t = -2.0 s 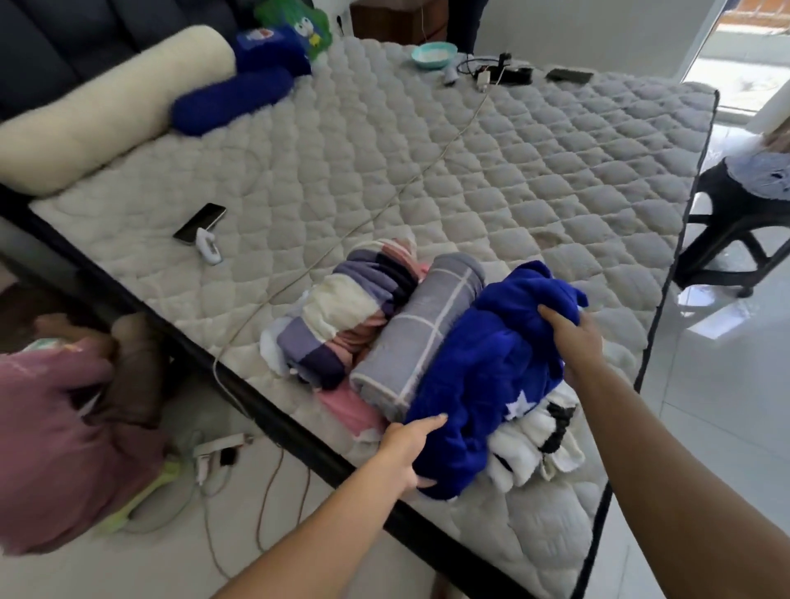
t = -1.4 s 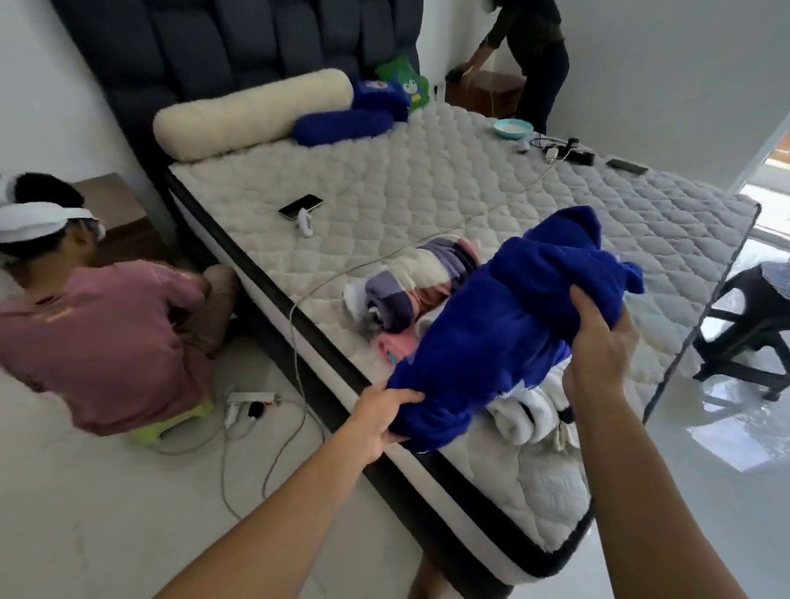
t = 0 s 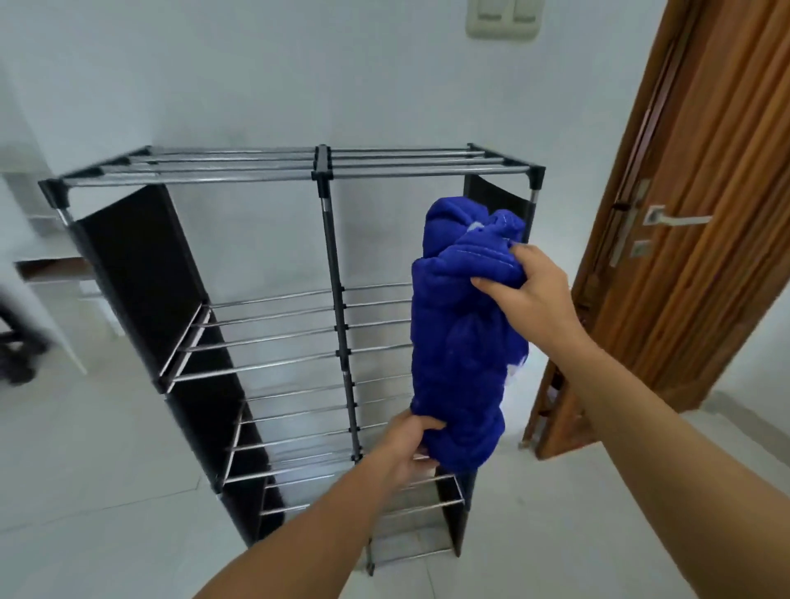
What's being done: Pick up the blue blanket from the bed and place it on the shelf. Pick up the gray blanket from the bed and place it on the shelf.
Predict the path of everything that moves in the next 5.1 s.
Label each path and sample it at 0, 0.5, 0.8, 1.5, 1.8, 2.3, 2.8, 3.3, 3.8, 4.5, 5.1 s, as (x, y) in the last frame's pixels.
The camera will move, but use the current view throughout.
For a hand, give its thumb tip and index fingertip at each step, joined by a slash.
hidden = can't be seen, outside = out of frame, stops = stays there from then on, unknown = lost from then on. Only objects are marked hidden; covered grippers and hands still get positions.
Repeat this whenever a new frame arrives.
royal blue rolled blanket: (467, 333) (458, 329) (463, 337) (461, 320) (460, 308) (461, 301) stops
left hand: (447, 431)/(445, 412) (458, 351)/(450, 368) (427, 280)/(423, 294) (436, 277)/(434, 276) (453, 280)/(442, 264) outside unknown
right hand: (475, 276)/(483, 270) (444, 266)/(473, 243) (439, 287)/(477, 274) (447, 271)/(470, 253) (475, 300)/(485, 291) outside unknown

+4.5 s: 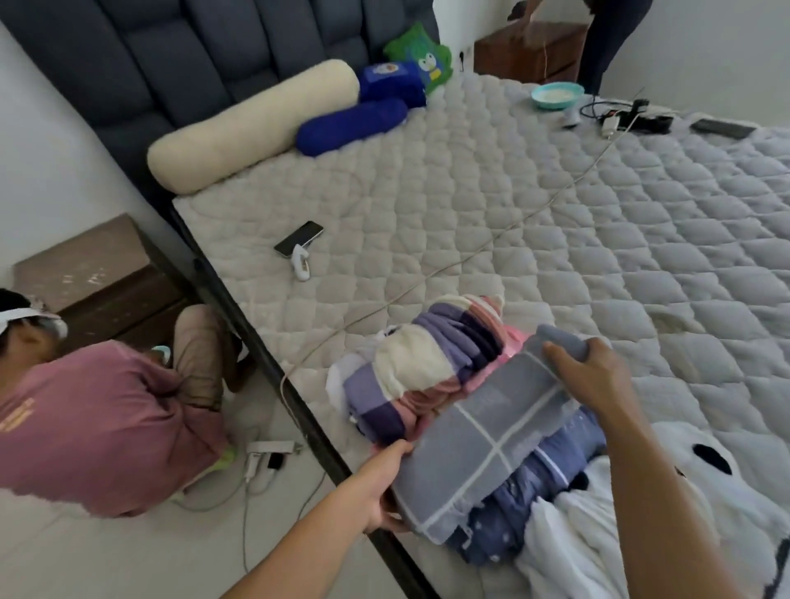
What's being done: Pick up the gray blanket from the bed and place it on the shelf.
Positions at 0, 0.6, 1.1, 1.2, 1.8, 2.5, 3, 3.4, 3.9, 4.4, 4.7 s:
gray rolled blanket with white lines: (488, 438) outside hidden hidden hidden hidden hidden hidden hidden hidden hidden
left hand: (421, 445)/(424, 466) outside unknown
right hand: (550, 345)/(569, 358) outside unknown

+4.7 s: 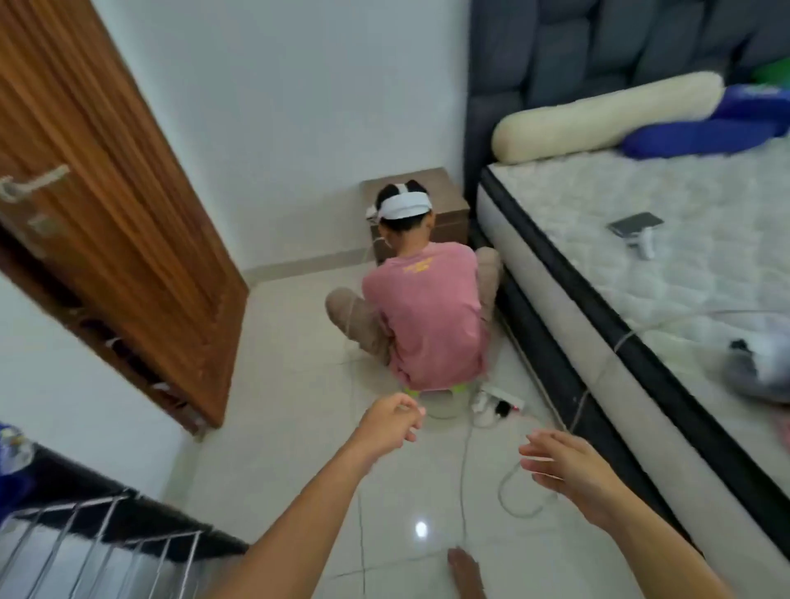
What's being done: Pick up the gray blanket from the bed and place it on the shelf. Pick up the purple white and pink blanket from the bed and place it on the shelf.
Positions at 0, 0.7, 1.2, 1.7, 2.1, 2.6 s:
purple, white and pink rolled blanket: hidden outside outside outside outside (687, 258)
left hand: (420, 411)/(419, 414) outside outside outside outside (638, 262)/(593, 294)
right hand: (528, 439)/(522, 445) outside outside outside outside (785, 197)/(789, 167)

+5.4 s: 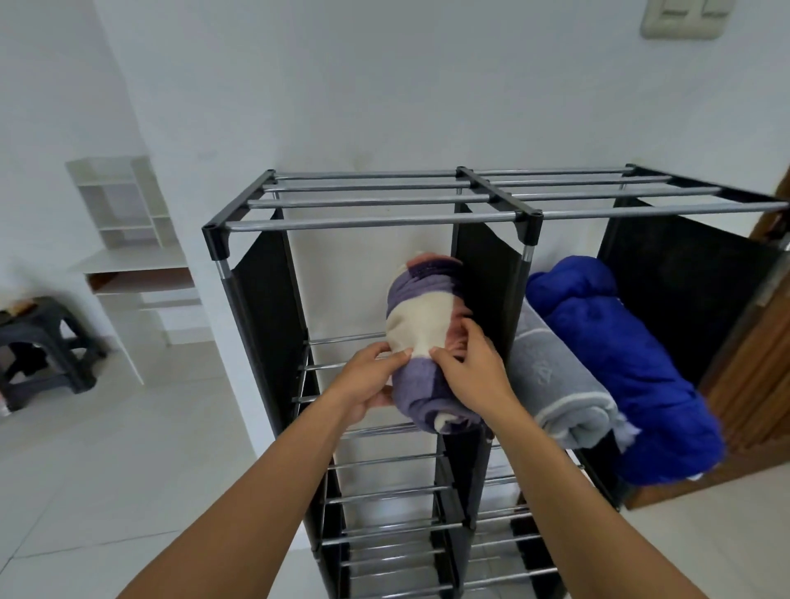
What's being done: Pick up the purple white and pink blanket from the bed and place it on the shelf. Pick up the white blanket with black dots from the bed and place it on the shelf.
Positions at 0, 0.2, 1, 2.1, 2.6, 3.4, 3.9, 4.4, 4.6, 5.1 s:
purple, white and pink rolled blanket: (432, 340) (429, 348) (429, 361) stops
left hand: (412, 352)/(410, 350) (415, 364)/(407, 357) outside unknown
right hand: (434, 346)/(459, 315) (438, 362)/(447, 338) outside unknown

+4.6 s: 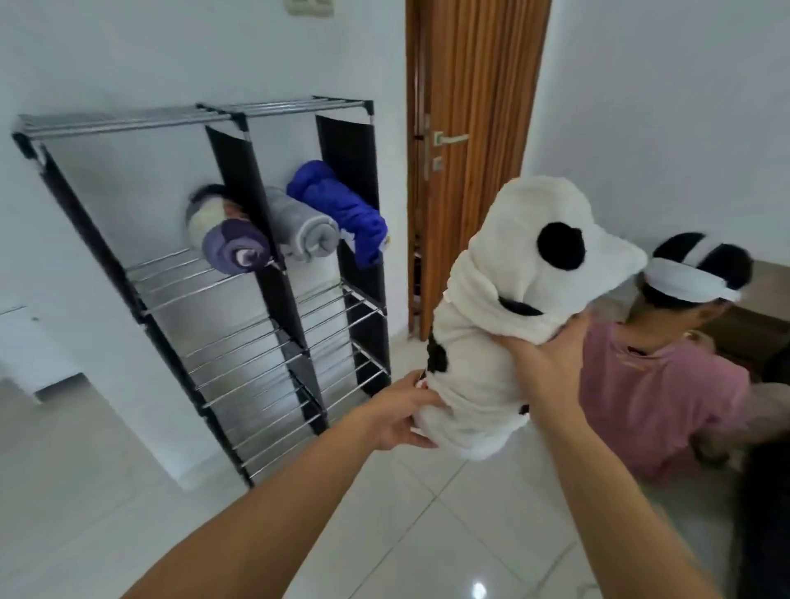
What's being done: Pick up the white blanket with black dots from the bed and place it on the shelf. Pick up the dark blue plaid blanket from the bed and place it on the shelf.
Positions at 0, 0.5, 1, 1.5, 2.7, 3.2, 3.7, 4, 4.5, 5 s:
white blanket with black dots: (516, 315) (292, 253) (171, 240) (167, 255) hidden hidden hidden hidden hidden hidden
left hand: (455, 403)/(448, 379) (280, 330)/(271, 311) (174, 283)/(167, 276) (170, 273)/(159, 252) (430, 370)/(427, 371) outside outside outside outside outside
right hand: (495, 318)/(557, 289) (264, 260)/(301, 216) (151, 209)/(173, 186) (156, 235)/(165, 227) (463, 416)/(458, 413) outside outside unknown

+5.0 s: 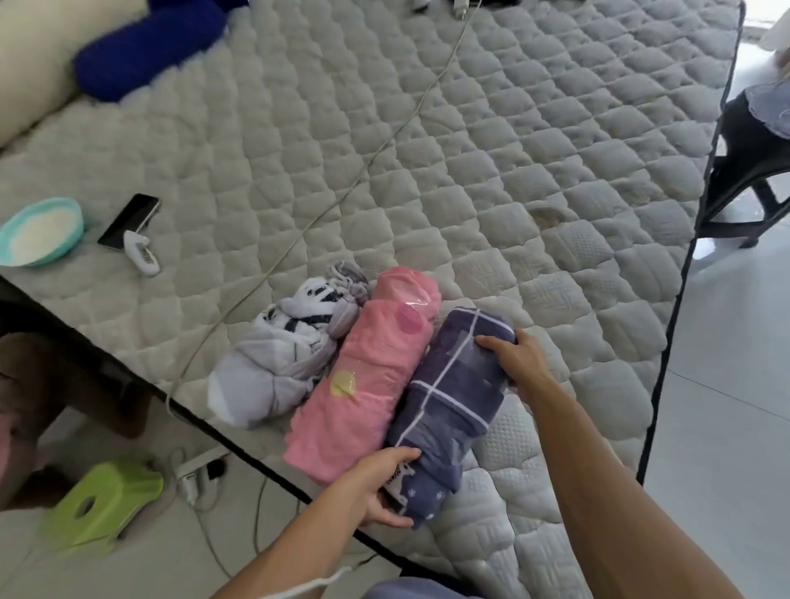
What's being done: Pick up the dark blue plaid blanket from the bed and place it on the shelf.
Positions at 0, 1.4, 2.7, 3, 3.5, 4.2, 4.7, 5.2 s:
left hand: (423, 458)/(419, 470) outside outside outside outside outside outside (162, 578)/(168, 577)

